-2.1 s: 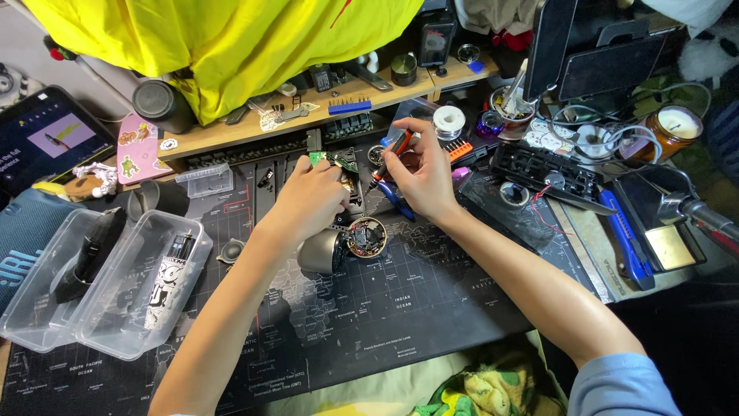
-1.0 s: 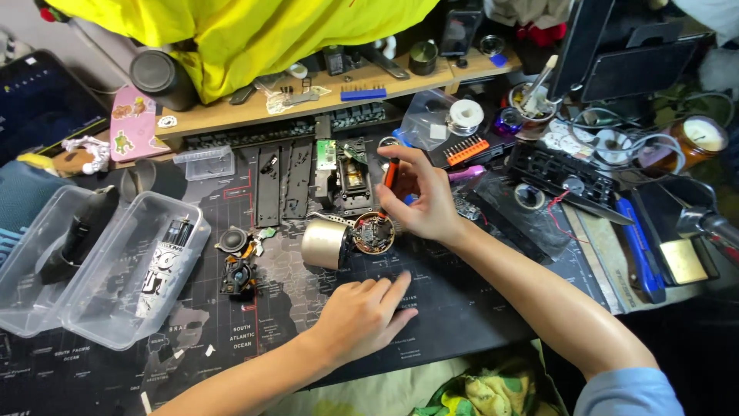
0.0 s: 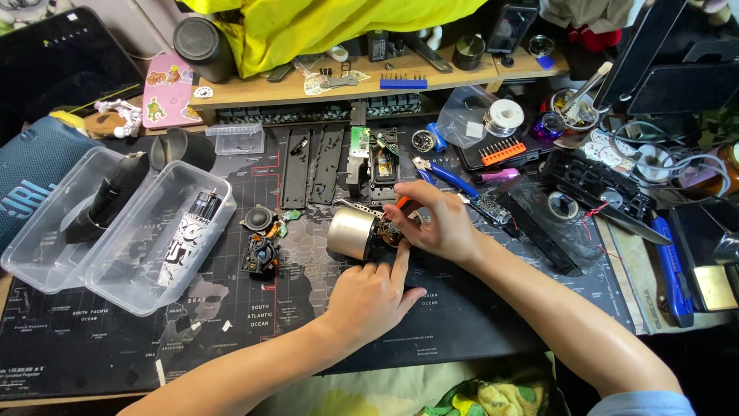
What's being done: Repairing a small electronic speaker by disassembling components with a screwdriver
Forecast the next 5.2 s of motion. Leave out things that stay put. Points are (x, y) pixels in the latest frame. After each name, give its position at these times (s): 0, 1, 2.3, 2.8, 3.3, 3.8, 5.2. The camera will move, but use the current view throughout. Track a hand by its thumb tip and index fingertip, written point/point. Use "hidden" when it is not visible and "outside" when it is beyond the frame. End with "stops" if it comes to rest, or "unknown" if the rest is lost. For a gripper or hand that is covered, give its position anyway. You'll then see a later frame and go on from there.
orange and black screwdriver: (401, 206) (385, 207) stops
left hand: (423, 291)/(404, 243) (419, 291)/(405, 244) (419, 289)/(405, 250) (422, 291)/(405, 246) (423, 290)/(396, 238) (427, 295)/(426, 258) (425, 294)/(413, 244)
right hand: (389, 210)/(400, 189) (378, 212)/(369, 186) (386, 212)/(378, 177) (384, 217)/(377, 186) stops

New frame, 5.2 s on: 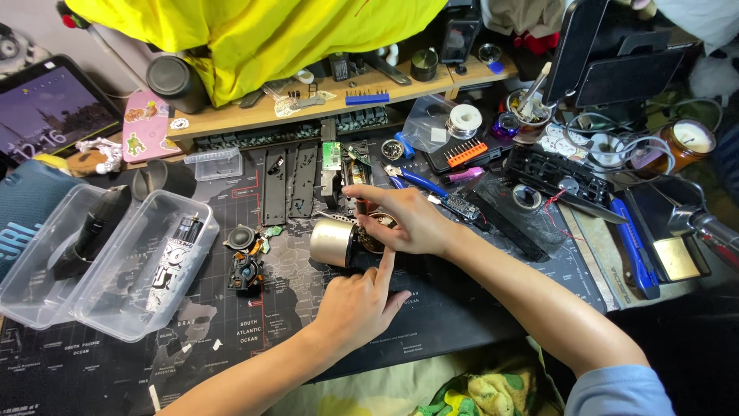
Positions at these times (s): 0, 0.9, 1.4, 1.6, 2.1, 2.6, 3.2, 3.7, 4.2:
orange and black screwdriver: (360, 209) (363, 202) (364, 200) (364, 200) stops
right hand: (363, 220)/(348, 192) (361, 216)/(348, 184) (362, 216)/(351, 177) (363, 209)/(352, 177) (366, 207)/(355, 180) (368, 209)/(356, 180) (369, 203)/(356, 175) (377, 196)/(358, 167) (368, 202)/(358, 172)

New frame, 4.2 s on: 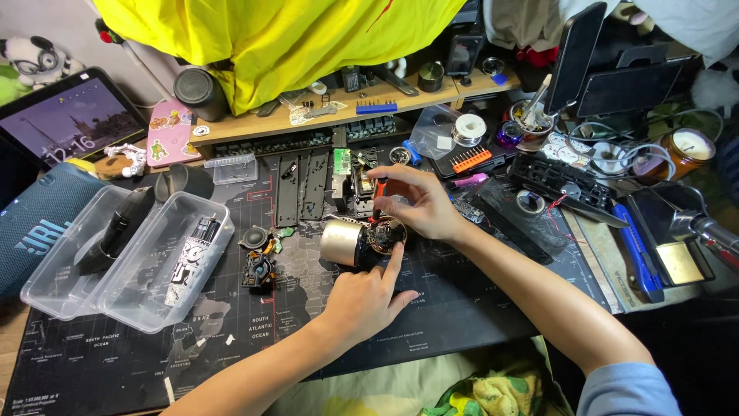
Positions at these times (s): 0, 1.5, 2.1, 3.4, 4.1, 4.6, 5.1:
orange and black screwdriver: (378, 198) (400, 182) (420, 151) (414, 158) (421, 160) (417, 171) (401, 189)
round electronic assembly with silver cylindrical housing: (361, 240) (372, 236) stops
left hand: (415, 294)/(400, 244) (383, 238)/(371, 230) (353, 209)/(349, 208) (391, 247)/(373, 220) (392, 258)/(372, 221) (385, 261)/(378, 215) (387, 260)/(376, 215)
right hand: (376, 203)/(368, 175) (396, 172)/(405, 132) (417, 145)/(433, 116) (413, 151)/(424, 121) (424, 153)/(422, 120) (420, 163)/(415, 131) (395, 190)/(389, 167)

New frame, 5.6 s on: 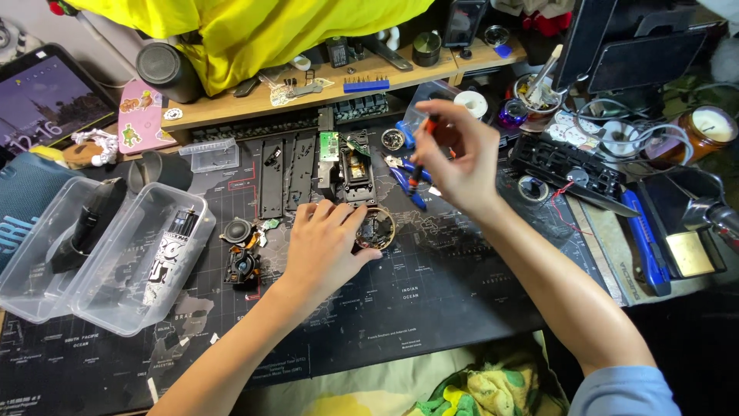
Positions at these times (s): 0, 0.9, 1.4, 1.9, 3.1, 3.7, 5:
orange and black screwdriver: (421, 153) (380, 217) stops
round electronic assembly with silver cylindrical housing: (366, 231) (361, 233) (367, 234) (336, 244) (336, 244) (353, 240) (325, 262)
silver metal tweezers: hidden hidden hidden hidden (320, 182) (414, 218) (367, 232)
left hand: (377, 255)/(364, 209) (377, 257)/(352, 217) (378, 262)/(358, 215) (249, 156)/(240, 159) (291, 192)/(290, 186) (372, 273)/(362, 219) (328, 221)/(329, 215)
right hand: (418, 133)/(415, 109) (453, 88)/(422, 111) (378, 204)/(351, 205) (399, 136)/(376, 139) (385, 159)/(368, 143) (384, 222)/(380, 220) (373, 237)/(364, 238)

